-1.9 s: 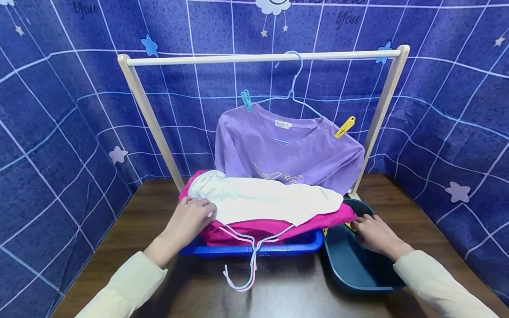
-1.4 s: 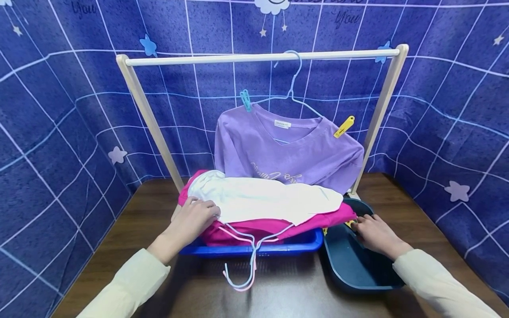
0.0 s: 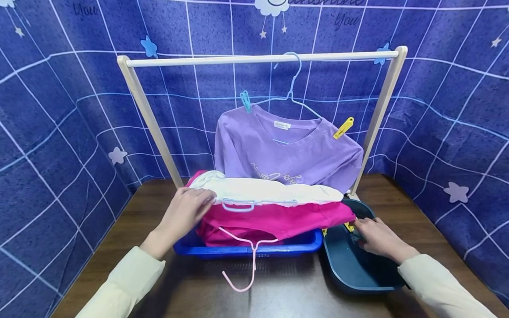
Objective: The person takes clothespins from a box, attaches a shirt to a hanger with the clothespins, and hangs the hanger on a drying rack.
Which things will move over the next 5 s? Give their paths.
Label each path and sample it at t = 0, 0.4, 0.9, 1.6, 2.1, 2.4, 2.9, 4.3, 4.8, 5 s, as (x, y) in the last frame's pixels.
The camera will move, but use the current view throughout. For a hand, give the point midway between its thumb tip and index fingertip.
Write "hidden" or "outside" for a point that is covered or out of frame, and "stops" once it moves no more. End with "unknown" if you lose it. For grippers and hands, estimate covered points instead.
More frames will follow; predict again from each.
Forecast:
blue clothespin: hidden hidden (362, 210) (356, 199) (343, 191) (333, 187) (319, 186) (311, 185) stops
left hand: (209, 200) (209, 195) (210, 191) stops
right hand: (350, 236) (352, 229) (355, 218) (349, 201) (339, 192) (337, 188) (324, 186) (308, 186) (322, 187) (332, 187)

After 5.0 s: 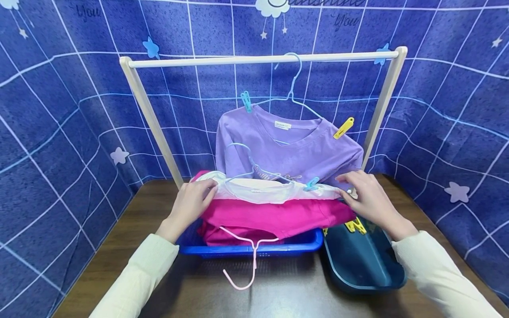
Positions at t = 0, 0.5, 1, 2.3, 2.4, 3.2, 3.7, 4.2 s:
right hand: (333, 187) (354, 193) (354, 209) (351, 227) (351, 228) (352, 233) (351, 232) (351, 227)

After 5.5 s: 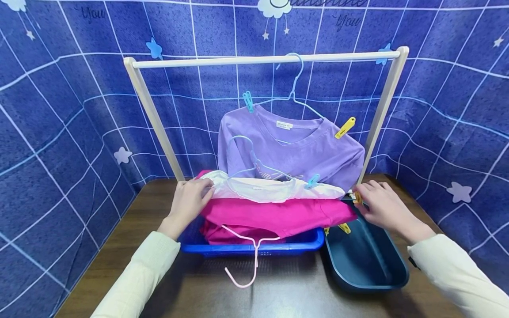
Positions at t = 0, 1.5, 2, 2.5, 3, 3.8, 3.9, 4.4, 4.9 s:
white T-shirt on a light blue hanger: (266, 191) (265, 191) (253, 190) (233, 188) (255, 187) (291, 186) stops
yellow clothespin: (357, 198) (288, 199) (262, 194) (243, 187) (225, 178) (214, 176) (214, 176) hidden hidden
right hand: (349, 199) (279, 200) (255, 195) (236, 188) (220, 178) (209, 177) stops

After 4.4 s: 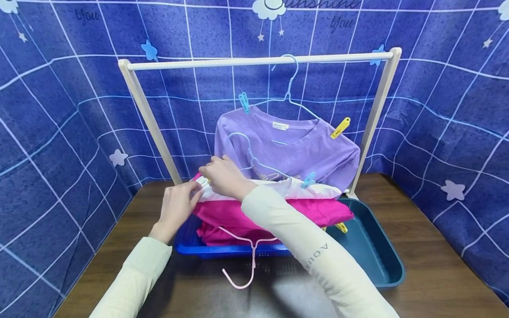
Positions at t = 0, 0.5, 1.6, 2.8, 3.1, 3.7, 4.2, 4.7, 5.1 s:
white T-shirt on a light blue hanger: (285, 187) (284, 187) (283, 188) (241, 190) (258, 193) (262, 192) stops
right hand: (203, 180) (202, 180) (204, 180) (242, 187) (264, 188) (312, 193) (343, 199) (348, 204) (347, 208)

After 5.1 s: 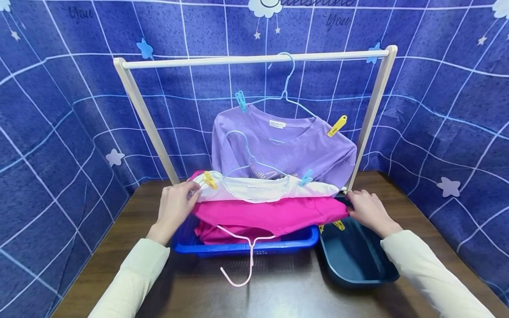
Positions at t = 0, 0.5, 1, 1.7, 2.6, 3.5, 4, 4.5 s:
right hand: (344, 206) (336, 211) (335, 214) (331, 217) (335, 219) (341, 198) (331, 191) (324, 188)

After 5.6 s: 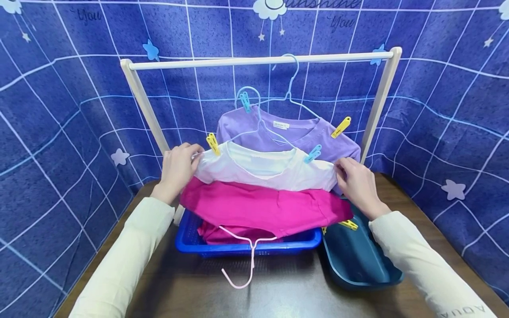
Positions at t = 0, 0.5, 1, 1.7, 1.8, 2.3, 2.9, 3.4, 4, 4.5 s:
white T-shirt on a light blue hanger: (263, 172) (262, 165) (261, 160) (261, 156) (261, 156) (263, 161) stops
blue clothespin: (313, 154) (313, 141) (314, 131) (315, 124) (315, 124) (313, 130) stops
yellow clothespin: (213, 144) (213, 129) (212, 111) (214, 100) (214, 101) (216, 112) (220, 112) stops
left hand: (196, 154) (196, 139) (194, 120) (194, 108) (194, 109) (199, 120) (204, 126) (199, 136) (196, 175) (191, 205)
right hand: (331, 168) (331, 157) (331, 147) (331, 142) (331, 143) (330, 147) (329, 150) (338, 159) (352, 188) (350, 206)

